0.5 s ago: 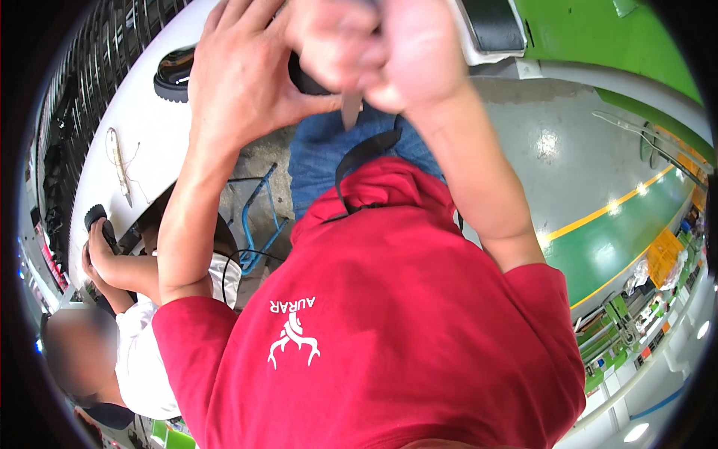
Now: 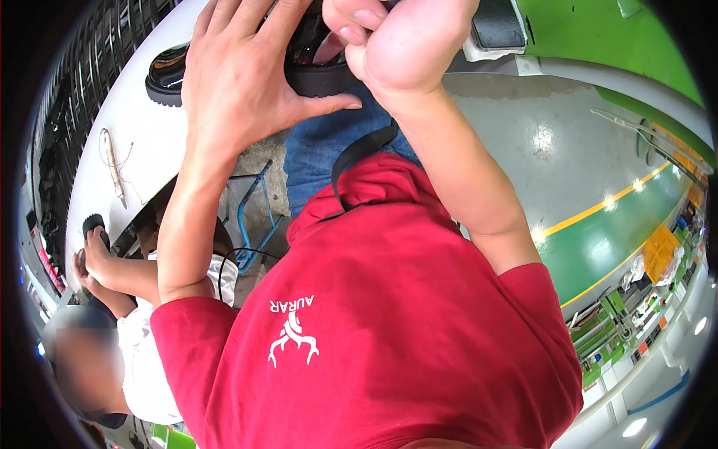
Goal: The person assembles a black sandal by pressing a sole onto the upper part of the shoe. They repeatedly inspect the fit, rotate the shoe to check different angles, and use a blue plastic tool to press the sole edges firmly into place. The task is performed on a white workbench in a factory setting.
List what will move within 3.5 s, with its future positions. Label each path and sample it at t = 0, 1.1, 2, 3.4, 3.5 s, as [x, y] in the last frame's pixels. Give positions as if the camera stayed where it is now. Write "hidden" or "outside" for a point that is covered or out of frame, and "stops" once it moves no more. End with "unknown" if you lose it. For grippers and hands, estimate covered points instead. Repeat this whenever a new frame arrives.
black chunky-soled shoe: [305, 62] [306, 54] [305, 56] [85, 143] [85, 143]
blue-handled blade tool: [333, 45] [352, 47] [339, 46] outside outside

